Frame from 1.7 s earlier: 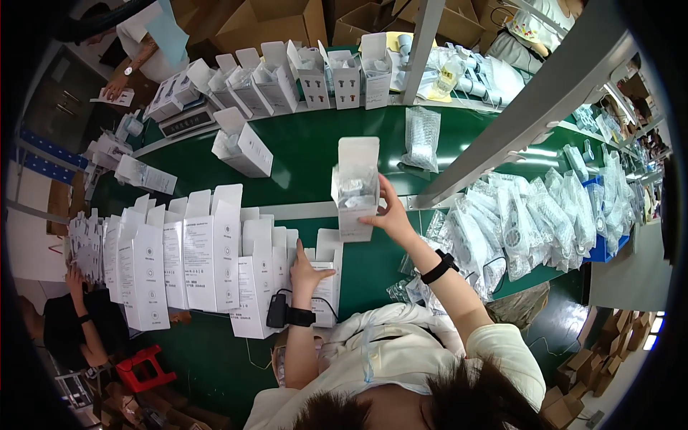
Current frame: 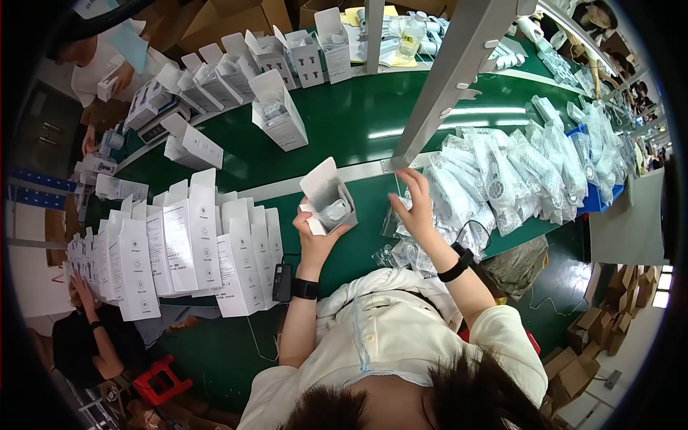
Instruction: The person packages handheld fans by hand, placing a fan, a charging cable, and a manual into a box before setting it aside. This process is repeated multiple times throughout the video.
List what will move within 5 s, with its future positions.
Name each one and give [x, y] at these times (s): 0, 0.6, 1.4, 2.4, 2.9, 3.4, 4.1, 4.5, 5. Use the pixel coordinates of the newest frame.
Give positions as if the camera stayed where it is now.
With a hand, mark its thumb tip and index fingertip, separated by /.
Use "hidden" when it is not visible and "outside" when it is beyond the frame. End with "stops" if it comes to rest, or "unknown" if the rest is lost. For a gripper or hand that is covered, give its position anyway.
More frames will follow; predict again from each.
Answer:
white fan box: [328, 202] [335, 215] [331, 198] [226, 117] stops
white fan box: [191, 236] [191, 236] [193, 227] [364, 190] [351, 204] [356, 230] [344, 209] [348, 217] [323, 188]
bubble-wrapped handheld fan: hidden hidden hidden [443, 172] [455, 181] [387, 178] [360, 175] [368, 172] [323, 191]
clear bag with cable and manual: [400, 215] [370, 209] [335, 200] hidden hidden hidden hidden hidden hidden
left hand: [347, 226]/[312, 216] [328, 221]/[321, 221] [210, 262]/[178, 245] [371, 230]/[339, 187] [358, 225]/[332, 185] [366, 229]/[341, 202] [364, 219]/[334, 209] [360, 218]/[328, 208] [336, 208]/[303, 199]
right hand: [389, 199]/[397, 174] [371, 211]/[385, 177] [339, 222]/[343, 165] [423, 179]/[431, 159] [450, 188]/[464, 149] [400, 160]/[426, 147] [364, 174]/[374, 151] [410, 153]/[413, 145] [408, 170]/[408, 158]

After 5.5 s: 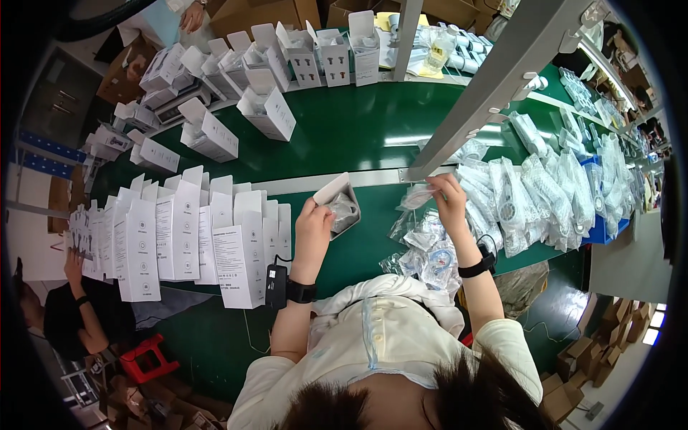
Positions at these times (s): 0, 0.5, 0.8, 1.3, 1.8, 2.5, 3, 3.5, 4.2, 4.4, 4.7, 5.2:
white fan box: [339, 206] [325, 216] [328, 203] [339, 69] [266, 100] stops
white fan box: [238, 261] [238, 261] [238, 253] [299, 253] [335, 204] [333, 204] [338, 215] [356, 192] [358, 199] stops
bubble-wrapped handheld fan: hidden [425, 147] [425, 147] [425, 147] [423, 152] [377, 144] [382, 175] [367, 195] [354, 203] [358, 210] [351, 206] [353, 206]
clear bag with cable and manual: [419, 195] [340, 207] [339, 207] [345, 90] hidden hidden hidden hidden hidden hidden hidden hidden
clear bag with cable and manual: hidden hidden hidden hidden hidden hidden hidden [445, 200] [416, 193] [361, 196] [363, 191] [367, 197]
left hand: [333, 217]/[328, 212] [319, 210]/[310, 202] [250, 255]/[216, 234] [308, 262]/[289, 234] [335, 213]/[318, 202] [341, 201]/[327, 183] [349, 230]/[329, 195] [367, 219]/[336, 201] [353, 215]/[347, 210] [347, 206]/[340, 204] stops
right hand: [430, 196]/[426, 185] [355, 231]/[343, 220] [348, 222]/[346, 177] [340, 116]/[368, 78] [403, 159]/[404, 142] [378, 137]/[393, 115] [425, 147]/[412, 141] [368, 202]/[370, 181] [424, 193]/[431, 173] [383, 202]/[382, 192] [377, 197]/[376, 192] [374, 198]/[375, 194]

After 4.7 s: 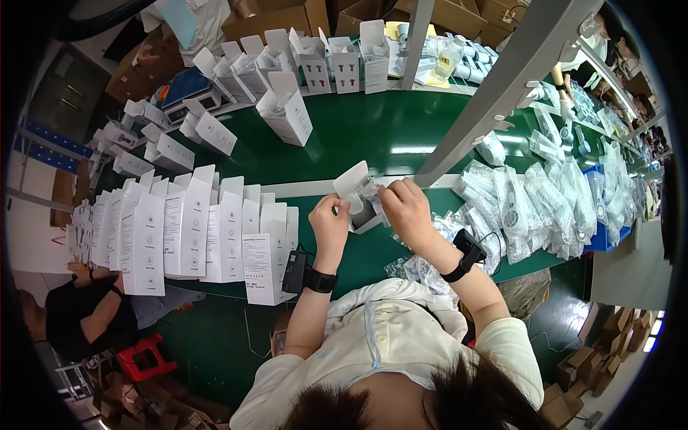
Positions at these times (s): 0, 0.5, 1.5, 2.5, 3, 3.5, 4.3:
white fan box: [360, 201] [361, 200] [355, 111] [249, 131] stops
white fan box: [264, 262] [264, 262] [346, 203] [371, 192] [389, 234] [370, 193] [322, 197]
bubble-wrapped handheld fan: hidden hidden hidden [502, 179] [401, 177] [369, 184] [318, 205]
clear bag with cable and manual: [371, 193] [374, 200] [356, 114] hidden hidden hidden hidden
left hand: [347, 205]/[340, 206] [350, 206]/[344, 209] [352, 213]/[324, 188] [370, 226]/[353, 187] [385, 239]/[360, 208] [369, 216]/[338, 195] [327, 219]/[319, 205]
right hand: [383, 201]/[382, 196] [380, 203]/[381, 198] [350, 144]/[374, 109] [511, 158]/[511, 148] [402, 173]/[442, 164] [385, 210]/[390, 185] [390, 203]/[383, 189]

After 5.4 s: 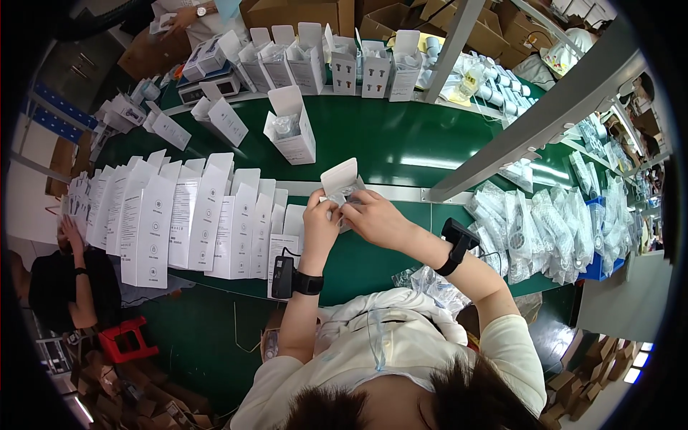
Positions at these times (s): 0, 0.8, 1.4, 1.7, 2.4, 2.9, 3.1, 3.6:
white fan box: [343, 193] [339, 193] [376, 116] stops
white fan box: [285, 247] [303, 252] [334, 241] [354, 199] [405, 211] [382, 213] [374, 218] [377, 218]
bubble-wrapped handheld fan: [516, 172] [516, 172] [516, 172] [489, 155] [501, 217] [424, 226] [416, 227] [405, 225]
clear bag with cable and manual: [346, 200] [335, 208] hidden hidden hidden hidden hidden hidden
clear bag with cable and manual: hidden hidden hidden hidden hidden hidden [439, 250] [398, 236]
left hand: [338, 211]/[337, 207] [310, 261]/[303, 233] [331, 244]/[317, 218] [346, 223]/[314, 190] [402, 242]/[386, 212] [381, 241]/[358, 217] [373, 241]/[347, 217] [363, 221]/[356, 222]
right hand: [355, 220]/[352, 214] [341, 224]/[348, 177] [409, 220]/[414, 196] [484, 165]/[487, 155] [525, 219]/[524, 207] [427, 228]/[437, 209] [440, 247]/[441, 230] [418, 227]/[427, 217]

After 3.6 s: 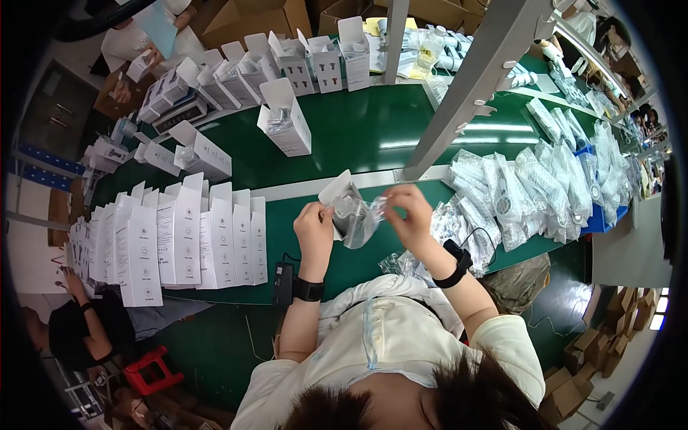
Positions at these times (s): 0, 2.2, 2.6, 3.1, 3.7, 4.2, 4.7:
white fan box: [343, 206] [303, 113] stops
white fan box: hidden [345, 160] [391, 210] [364, 191] [363, 192] [344, 201] [338, 194]
bubble-wrapped handheld fan: hidden [488, 155] [403, 178] [345, 198] [343, 203] hidden hidden
clear bag with cable and manual: hidden hidden hidden [439, 220] [421, 204] [371, 203] [342, 208]
left hand: [333, 212]/[326, 214] [353, 215]/[336, 185] [380, 229]/[356, 201] [352, 221]/[324, 204] [344, 215]/[333, 201] [332, 203]/[324, 200] [326, 198]/[324, 200]
right hand: [383, 208]/[389, 196] [495, 144]/[498, 135] [402, 181]/[434, 164] [436, 213]/[432, 199] [421, 190]/[424, 186] [392, 199]/[388, 194] [348, 229]/[340, 213]

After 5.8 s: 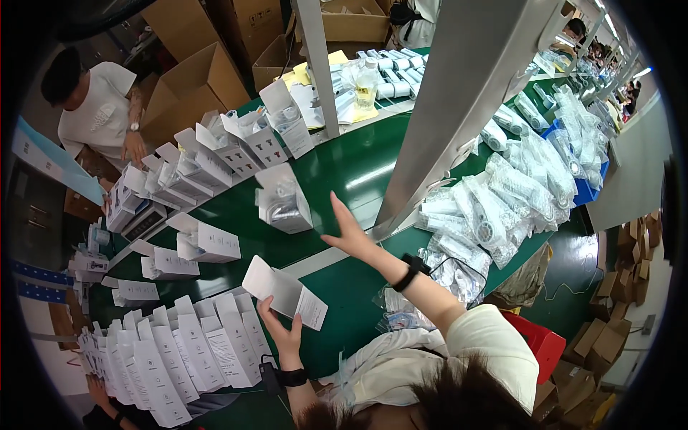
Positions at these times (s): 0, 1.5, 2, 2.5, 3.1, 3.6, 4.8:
white fan box: [287, 295] [351, 301] [336, 301] [308, 292] [311, 294] [316, 298] [307, 290]
bubble-wrapped handheld fan: hidden [375, 263] [350, 277] [307, 302] [314, 303] [311, 307] hidden
clear bag with cable and manual: hidden hidden hidden [402, 288] [362, 265] [312, 299] [306, 296]
left hand: [293, 317]/[267, 298] [370, 309]/[329, 300] [361, 309]/[328, 308] [326, 309]/[290, 307] [329, 318]/[310, 305] [317, 315]/[306, 308] [301, 306]/[302, 302]
right hand: [327, 238]/[334, 198] [370, 269]/[414, 236] [353, 290]/[359, 266] [406, 283]/[399, 276] [342, 303]/[329, 304] [337, 296]/[332, 295] [314, 321]/[309, 318]

